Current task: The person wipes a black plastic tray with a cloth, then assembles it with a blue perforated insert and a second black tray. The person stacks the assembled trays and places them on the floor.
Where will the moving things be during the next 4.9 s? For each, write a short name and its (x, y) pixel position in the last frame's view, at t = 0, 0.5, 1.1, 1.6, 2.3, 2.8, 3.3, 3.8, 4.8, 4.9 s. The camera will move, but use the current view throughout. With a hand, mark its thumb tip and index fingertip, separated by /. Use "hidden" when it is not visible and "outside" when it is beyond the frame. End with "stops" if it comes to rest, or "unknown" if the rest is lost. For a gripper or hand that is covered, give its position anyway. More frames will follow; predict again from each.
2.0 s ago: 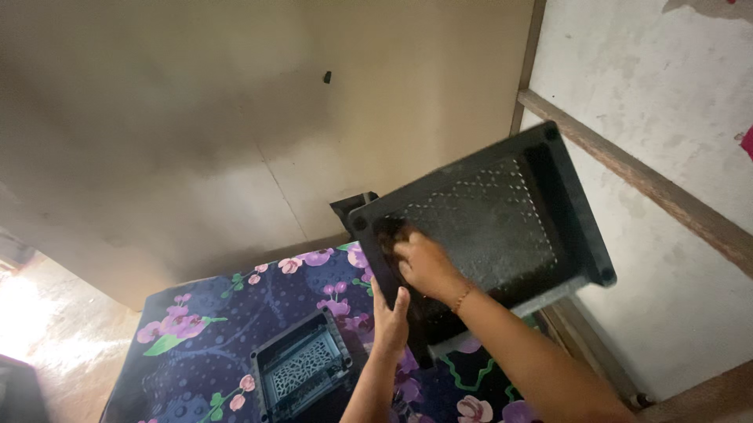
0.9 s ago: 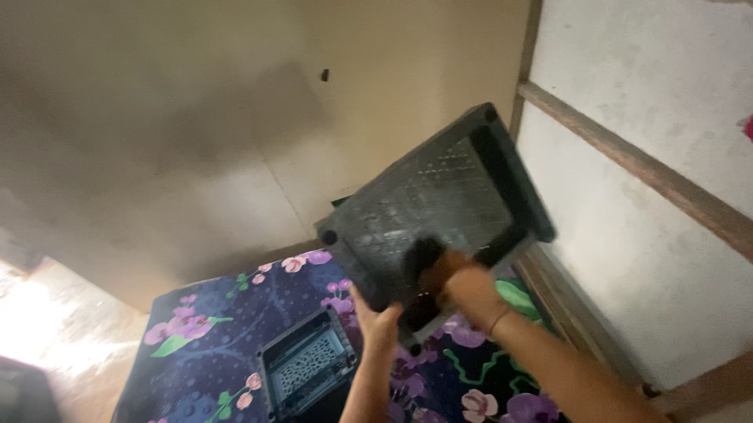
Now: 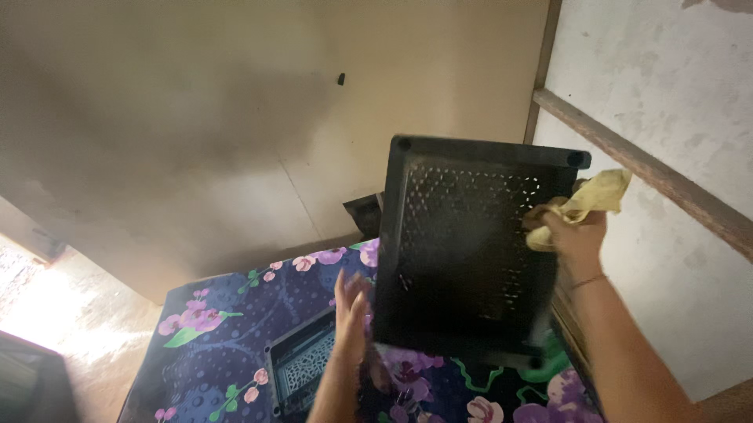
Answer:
black perforated plastic tray: (468, 247) (488, 272) (517, 292) (528, 255) (562, 205) (481, 195) (463, 219) (518, 270) (498, 283) (527, 290)
yellow cloth: (579, 206) (538, 219) (466, 249) (470, 239) (481, 242) (488, 244) (464, 337) (482, 207) (527, 222) (526, 229)
left hand: (362, 297)/(343, 269) (430, 297)/(405, 243) (449, 316)/(425, 256) (458, 300)/(437, 244) (465, 281)/(451, 226) (429, 269)/(397, 227) (419, 273)/(386, 228) (451, 304)/(419, 258) (439, 331)/(416, 286) (412, 308)/(397, 256)
right hand: (547, 215)/(572, 196) (548, 231)/(563, 215) (475, 276)/(481, 272) (465, 265)/(466, 235) (521, 238)/(530, 223) (492, 261)/(491, 243) (459, 306)/(455, 286) (478, 231)/(484, 219) (558, 215)/(554, 193) (551, 224)/(547, 197)

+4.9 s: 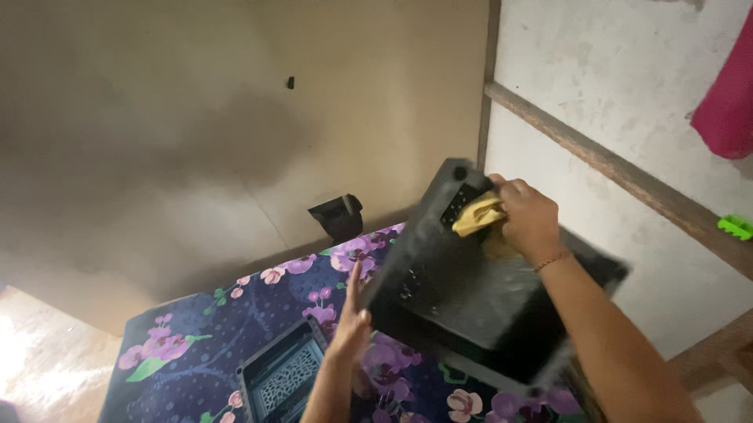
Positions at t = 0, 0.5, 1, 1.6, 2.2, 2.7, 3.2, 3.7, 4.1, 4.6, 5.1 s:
black perforated plastic tray: (488, 280) (495, 273) (520, 261) (502, 253) (494, 258) (506, 269) (485, 258) (470, 271) (441, 269) (474, 264) (478, 279)
yellow cloth: (482, 221) (502, 238) (481, 232) (407, 264) (446, 286) (423, 278) (402, 252) (463, 226) (515, 199) (511, 195) (501, 207)
left hand: (380, 310)/(361, 260) (422, 284)/(399, 241) (433, 300)/(416, 262) (417, 299)/(400, 262) (412, 299)/(381, 260) (426, 298)/(396, 263) (437, 302)/(407, 269) (409, 302)/(380, 270) (397, 315)/(365, 286) (377, 292)/(335, 273) (416, 272)/(408, 251)
right hand: (505, 213)/(498, 188) (508, 226)/(525, 199) (477, 239)/(486, 215) (405, 262)/(402, 227) (450, 287)/(449, 262) (423, 262)/(418, 250) (386, 254)/(406, 235) (457, 222)/(471, 204) (506, 195)/(521, 185) (502, 182)/(513, 162) (486, 205)/(493, 183)

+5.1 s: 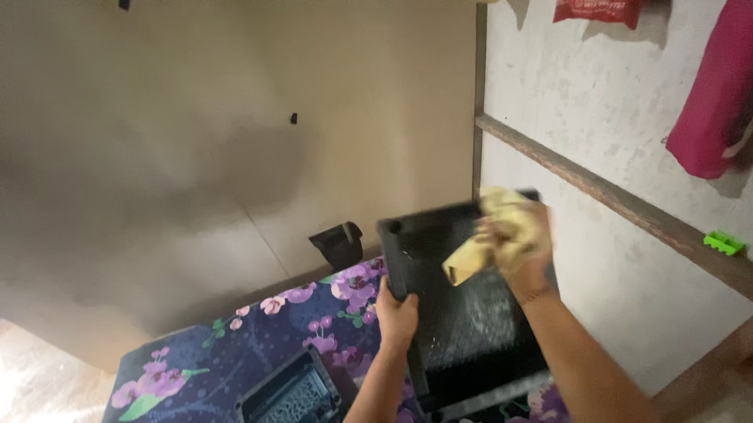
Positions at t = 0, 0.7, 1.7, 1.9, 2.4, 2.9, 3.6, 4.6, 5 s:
black perforated plastic tray: (473, 303) (490, 286) (483, 293) (476, 296) (464, 279) (410, 280) (415, 299) (415, 303) (432, 329)
yellow cloth: (494, 233) (423, 243) (405, 287) (433, 300) (417, 291) (477, 245) (471, 249) (503, 293) (503, 308)
left hand: (412, 296)/(404, 275) (405, 280)/(407, 280) (414, 287)/(404, 271) (414, 305)/(404, 286) (405, 297)/(394, 280) (367, 316)/(357, 304) (370, 328)/(355, 312) (347, 369)/(315, 362) (374, 372)/(359, 366)
right hand: (480, 230)/(486, 209) (422, 259)/(425, 232) (409, 282)/(405, 259) (434, 272)/(433, 258) (432, 292)/(421, 272) (480, 244)/(484, 217) (468, 246)/(470, 233) (481, 311)/(494, 303) (486, 330)/(499, 314)

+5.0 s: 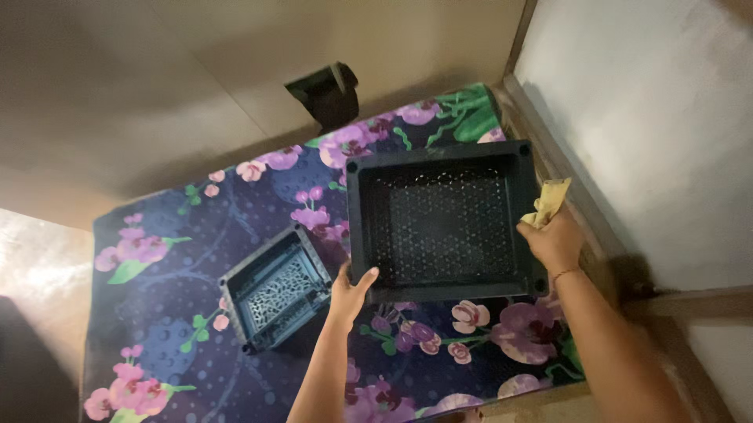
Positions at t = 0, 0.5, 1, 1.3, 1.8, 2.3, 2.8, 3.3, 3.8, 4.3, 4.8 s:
black perforated plastic tray: (447, 223) (448, 247) (451, 253) (448, 254) (442, 252) (456, 256) (455, 238) (483, 227) (449, 212) (417, 237) (415, 236)
yellow cloth: (548, 202) (517, 226) (509, 238) (504, 236) (543, 265) (541, 280) stops
small black plastic peg: hidden hidden hidden hidden hidden hidden hidden hidden (393, 282) (412, 268) (419, 269)
left hand: (374, 272)/(357, 261) (399, 286)/(393, 281) (405, 288)/(398, 282) (406, 289)/(400, 288) (404, 293)/(384, 279) (412, 302)/(407, 291) (408, 304)/(406, 296) (402, 299)/(401, 286) (403, 279)/(397, 279) (415, 271)/(414, 263) (422, 274)/(418, 266)
right hand: (519, 226)/(539, 207) (500, 243)/(516, 226) (495, 253)/(509, 240) (494, 250)/(510, 239) (528, 271)/(556, 263) (480, 266)/(501, 253) (416, 271)/(436, 266) (505, 248)/(509, 241) (481, 227)/(491, 227) (456, 250)/(455, 251) (454, 242)/(453, 245)

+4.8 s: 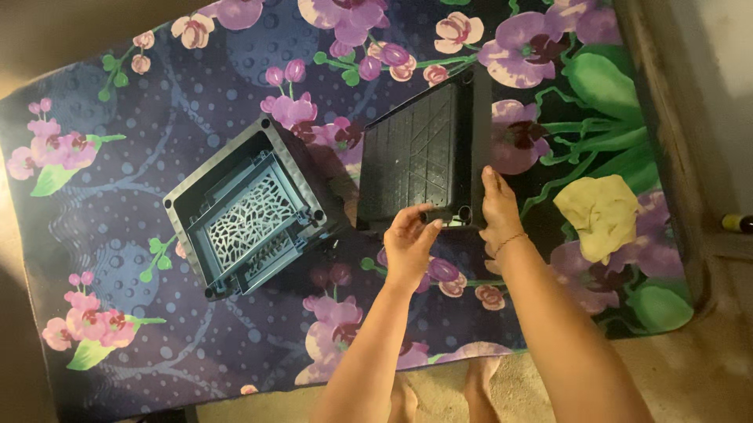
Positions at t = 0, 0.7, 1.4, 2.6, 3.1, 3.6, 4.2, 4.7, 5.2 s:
black perforated plastic tray: (424, 153) (423, 149) (423, 150) (425, 148) (424, 139) (449, 127) (436, 136) (474, 145) (487, 153)
small black plastic peg: (433, 215) (429, 212) (441, 219) (446, 221) (454, 214) (495, 205) (504, 213) (549, 235) (563, 249)
small black plastic peg: hidden hidden hidden hidden hidden hidden (390, 245) (354, 212) (351, 215)
left hand: (438, 223)/(431, 209) (418, 217)/(414, 201) (453, 227)/(435, 207) (451, 227)/(444, 212) (454, 222)/(456, 197) (426, 235)/(425, 224) (403, 253)/(397, 245) (357, 225)/(348, 210) (355, 221)/(350, 210)
right hand: (489, 166)/(480, 168) (480, 162)/(479, 161) (484, 166)/(476, 165) (483, 169)/(473, 170) (490, 169)/(478, 168) (532, 163)/(511, 153) (527, 176)/(502, 165) (570, 182)/(547, 167) (584, 184)/(567, 170)

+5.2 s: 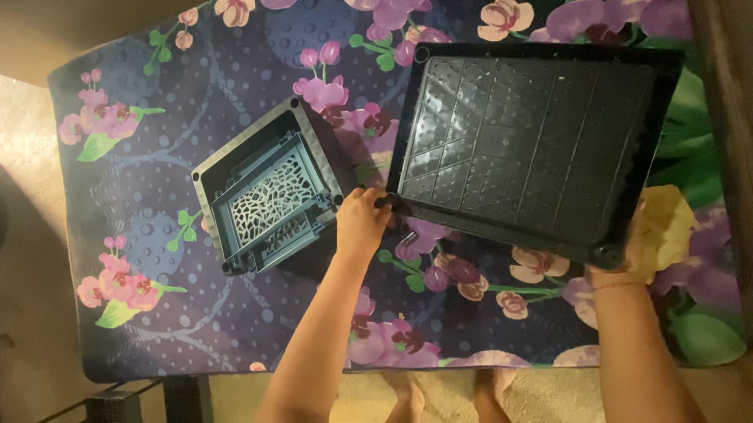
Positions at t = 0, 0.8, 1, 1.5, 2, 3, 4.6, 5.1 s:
black perforated plastic tray: (529, 147) (492, 139) (466, 128) (450, 109) (450, 117) (471, 139) (402, 107) (428, 145)
small black plastic peg: (606, 254) (605, 232) (576, 200) (566, 152) (564, 166) (575, 199) (539, 147) (575, 194)
small black plastic peg: (384, 201) (369, 213) (365, 220) (361, 218) (374, 226) (392, 252) (336, 231) (354, 260)
small black plastic peg: hidden hidden hidden hidden (438, 261) (338, 80) (265, 80) (292, 102)
left hand: (387, 207)/(382, 195) (370, 167)/(385, 170) (363, 178)/(367, 173) (351, 179)/(359, 174) (362, 183)/(366, 173) (384, 204)/(377, 184) (323, 189)/(322, 170) (344, 217)/(343, 192)
right hand: (637, 186)/(618, 170) (598, 164)/(591, 159) (549, 196)/(557, 191) (415, 235)/(415, 223) (436, 275)/(430, 260) (337, 95)/(336, 73) (515, 185)/(513, 183) (571, 37)/(589, 9)

